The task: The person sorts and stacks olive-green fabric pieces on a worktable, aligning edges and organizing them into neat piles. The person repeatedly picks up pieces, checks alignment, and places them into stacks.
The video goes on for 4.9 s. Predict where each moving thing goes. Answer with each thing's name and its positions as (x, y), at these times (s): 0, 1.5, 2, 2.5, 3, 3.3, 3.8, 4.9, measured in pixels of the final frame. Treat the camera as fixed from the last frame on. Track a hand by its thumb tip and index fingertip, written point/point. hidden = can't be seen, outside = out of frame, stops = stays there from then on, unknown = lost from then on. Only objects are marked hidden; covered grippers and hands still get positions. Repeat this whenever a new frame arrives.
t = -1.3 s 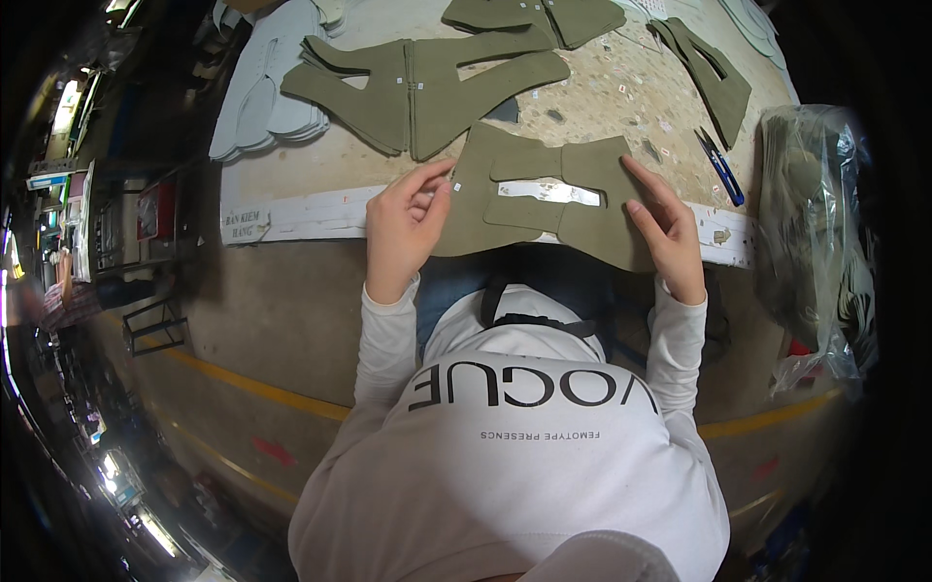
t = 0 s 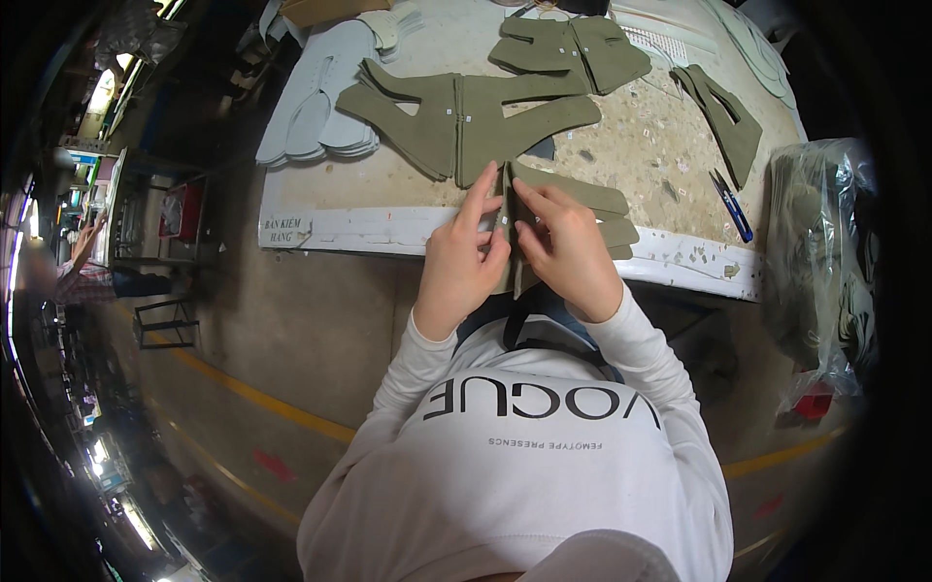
olive-green slotted fabric set: (524, 211) (293, 211) stops
large olive-green forked fabric piece: (431, 125) (431, 125) (430, 120) (415, 45) (579, 185) (581, 199) (590, 206) (536, 183)
large olive-green forked fabric piece: (488, 127) (488, 127) (483, 123) (651, 42) (655, 175) (632, 209) (628, 217) (611, 222)
left hand: (502, 231)/(487, 165) (410, 173)/(410, 150) (431, 155)/(432, 138) (399, 31)/(390, 17) (585, 248)/(602, 233) (577, 273)/(603, 256) (587, 271)/(601, 250) (515, 191)/(499, 146)
right hand: (524, 224)/(515, 181) (527, 169)/(511, 150) (497, 159)/(490, 144) (683, 23)/(677, 17) (670, 227)/(667, 213) (641, 273)/(639, 256) (642, 277)/(640, 260) (628, 224)/(624, 181)

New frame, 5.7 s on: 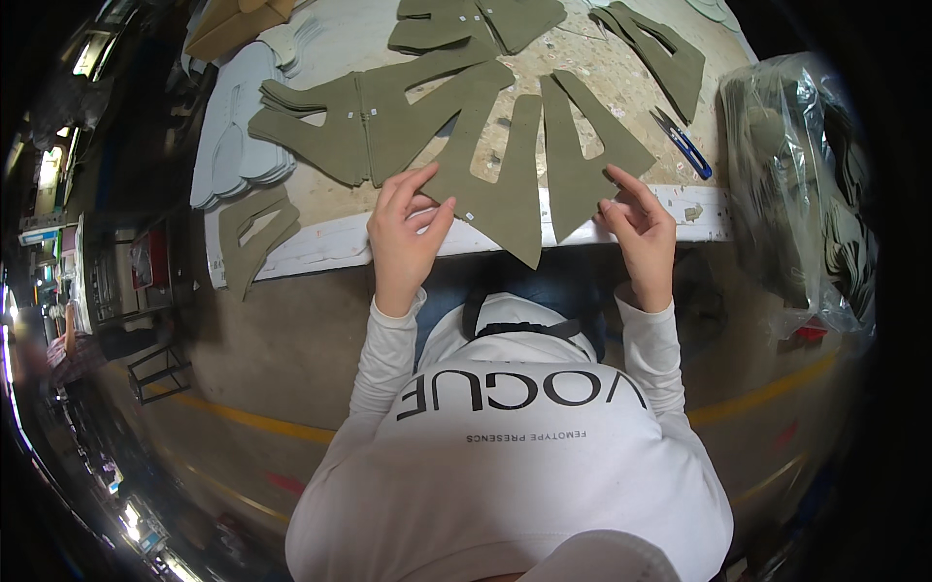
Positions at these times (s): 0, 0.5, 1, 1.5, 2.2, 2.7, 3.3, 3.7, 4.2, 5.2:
large olive-green forked fabric piece: (590, 182) (603, 199) (594, 210) (636, 184) stops
small olive-green notched fabric piece: (460, 25) (460, 25) (460, 25) (460, 25) (455, 20) (445, 18) (358, 22) (308, 211) (324, 226) (489, 223)
small olive-green notched fabric piece: (514, 19) (514, 19) (514, 19) (514, 19) (512, 11) (513, 10) (577, 49) (498, 184) (510, 198) (540, 216)
left hand: (449, 202)/(435, 167) (455, 209)/(438, 169) (463, 209)/(446, 167) (417, 181)/(406, 149) (411, 38)/(388, 33) (408, 9)/(402, 12) (335, 10)/(328, 3) (275, 188)/(254, 172) (289, 205)/(266, 183) (462, 209)/(455, 172)
right hand: (602, 203)/(607, 168) (616, 227)/(623, 197) (612, 210)/(613, 184) (659, 155)/(654, 130) (544, 11)/(557, 1) (543, 2)/outside (588, 35)/(563, 13) (540, 200)/(528, 158) (548, 222)/(538, 177) (547, 202)/(561, 168)

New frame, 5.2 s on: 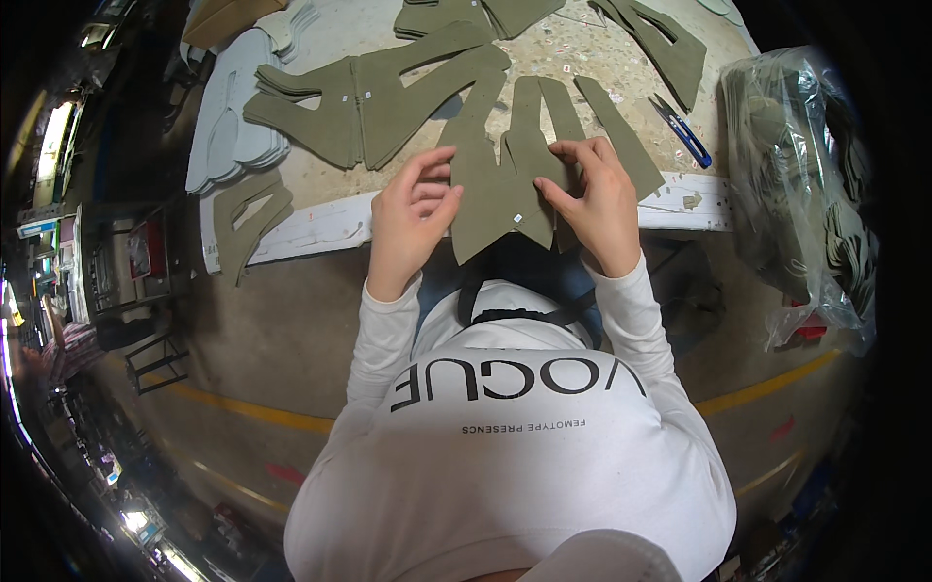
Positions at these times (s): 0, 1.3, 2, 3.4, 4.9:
large olive-green forked fabric piece: (484, 183) (484, 183) (484, 183) (496, 189) (430, 201)
large olive-green forked fabric piece: (638, 175) (638, 175) (638, 175) (602, 196) (599, 154)
small olive-green notched fabric piece: (484, 207) (514, 172) (514, 165) (497, 176) hidden
small olive-green notched fabric piece: (536, 201) (589, 199) (589, 202) (602, 186) (571, 150)
left hand: (456, 192)/(450, 154) (568, 236)/(587, 159) (590, 251)/(581, 154) (448, 184)/(423, 170) (408, 212)/(401, 194)
right hand: (544, 187)/(558, 153) (589, 209)/(609, 179) (588, 203)/(609, 176) (629, 217)/(648, 183) (625, 140)/(591, 69)

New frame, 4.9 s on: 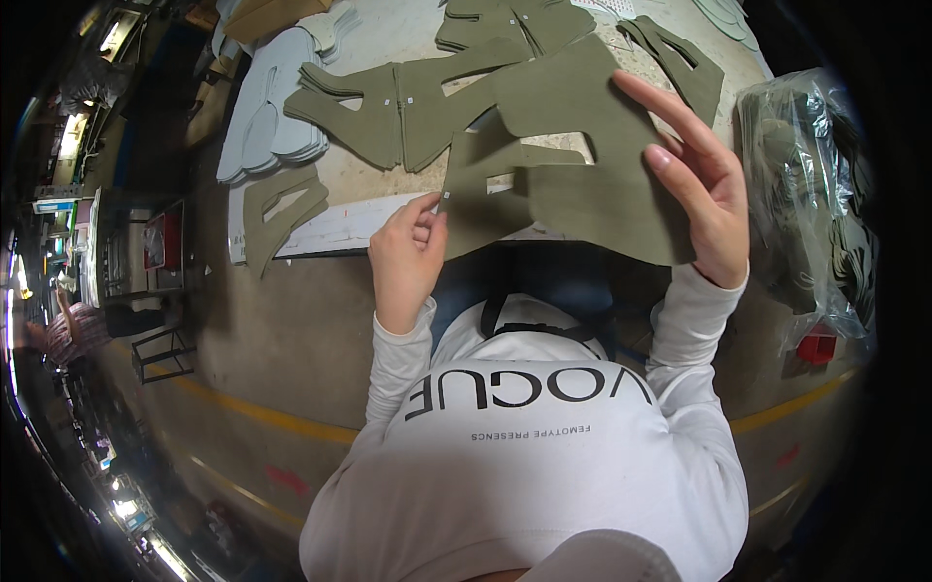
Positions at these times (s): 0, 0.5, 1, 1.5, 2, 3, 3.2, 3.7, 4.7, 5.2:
large olive-green forked fabric piece: (469, 204) (460, 215) (445, 214) (492, 169) (496, 176) (472, 221) hidden hidden hidden hidden
large olive-green forked fabric piece: (629, 167) (594, 183) (619, 181) (620, 185) (622, 187) (492, 191) (500, 195) (413, 157) (258, 224) (253, 227)
small olive-green notched fabric piece: (612, 157) (583, 179) (610, 175) (611, 178) (614, 179) hidden hidden hidden hidden hidden
left hand: (441, 216)/(436, 199) (458, 190)/(468, 160) (428, 175)/(455, 124) (479, 166)/(493, 133) (482, 177)/(489, 133) (474, 199)/(466, 148) (478, 199)/(473, 158) (382, 180)/(412, 123) (234, 243)/(224, 224) (391, 165)/(382, 137)
right hand: (653, 154)/(626, 90) (607, 179)/(589, 141) (642, 190)/(640, 164) (642, 191)/(640, 167) (640, 190)/(631, 155) (490, 199)/(478, 161) (543, 158)/(535, 133) (611, 124)/(599, 108) (597, 126)/(586, 114) (428, 158)/(412, 130)

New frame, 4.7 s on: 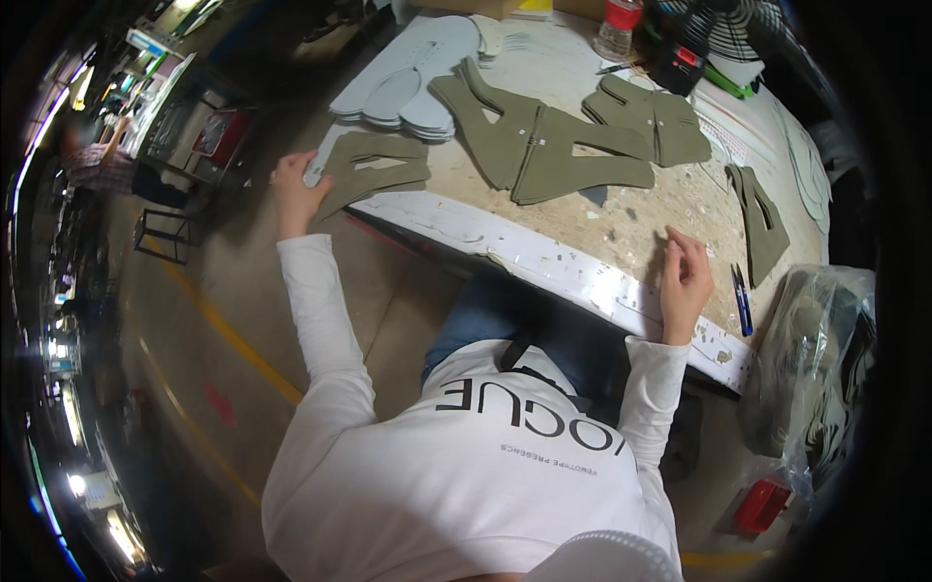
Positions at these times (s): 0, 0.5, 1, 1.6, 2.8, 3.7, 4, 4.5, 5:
large olive-green forked fabric piece: (508, 141) (506, 128) (490, 109) (616, 202) (611, 250) stops
large olive-green forked fabric piece: (553, 157) (555, 143) (550, 154) (772, 196) (645, 271) stops
small olive-green notched fabric piece: (635, 116) (635, 116) (635, 116) (635, 116) (635, 116) (630, 116) (624, 120) (596, 86) (628, 215)
small olive-green notched fabric piece: (676, 129) (676, 129) (676, 129) (676, 129) (676, 129) (671, 131) (671, 129) (737, 188) (679, 254)
left hand: (311, 172)/(312, 150) (498, 186)/(502, 158) (473, 84)/(470, 83) (621, 262)/(625, 253) (594, 279)/(603, 271) (601, 100)/(592, 91) (596, 108)/(588, 97) (554, 58)/(564, 54) (589, 236)/(602, 225)
right hand: (674, 242)/(670, 228) (530, 197)/(529, 166) (554, 164)/(555, 148) (789, 201)/(792, 187) (654, 322)/(658, 308) (695, 142)/(703, 133) (688, 135)/(697, 122) (755, 172)/(749, 156) (692, 277)/(697, 252)

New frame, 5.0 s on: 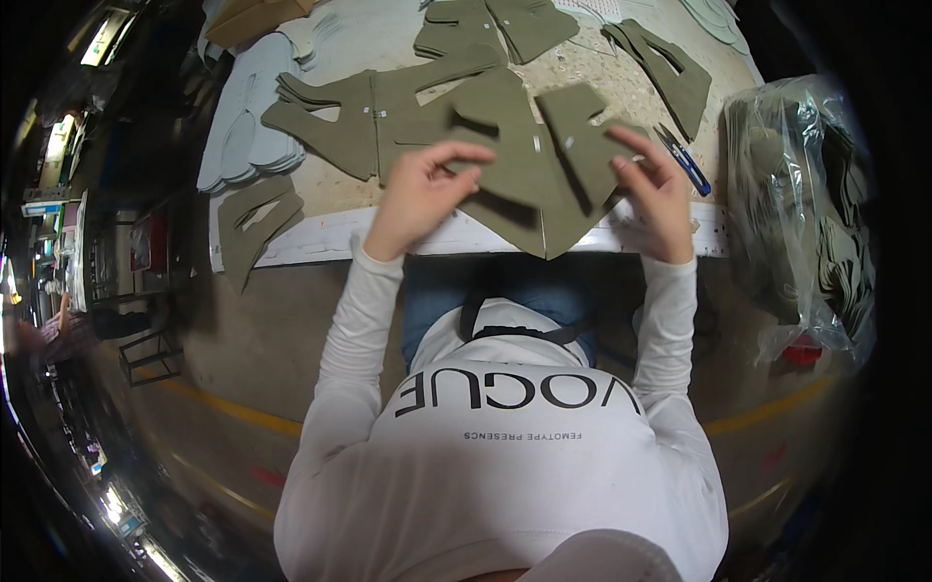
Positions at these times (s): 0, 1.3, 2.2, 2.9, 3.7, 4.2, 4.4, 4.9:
large olive-green forked fabric piece: (517, 215) (517, 215) (516, 215) (514, 222) (506, 216) (617, 222) (681, 200) (573, 189)
large olive-green forked fabric piece: (565, 218) (565, 218) (568, 197) (448, 183) (400, 187) (435, 198) (442, 200) (407, 176)
small olive-green notched fabric piece: (507, 134) (508, 171) (512, 179) (516, 178) (506, 177) (611, 203) (674, 183) (559, 173)
small olive-green notched fabric piece: (585, 145) (560, 174) (562, 178) (460, 173) (412, 176) (445, 190) (454, 191) (427, 164)
left hand: (478, 176)/(487, 158) (485, 199)/(478, 161) (471, 212)/(471, 194) (434, 180)/(450, 138) (375, 183)/(370, 174) (413, 181)/(411, 183) (416, 183)/(415, 182) (395, 195)/(400, 183)
right hand: (613, 161)/(607, 132) (570, 241)/(575, 207) (569, 249)/(569, 226) (610, 223)/(600, 199) (518, 215)/(518, 154) (627, 210)/(615, 165) (696, 194)/(682, 135) (587, 178)/(568, 120)

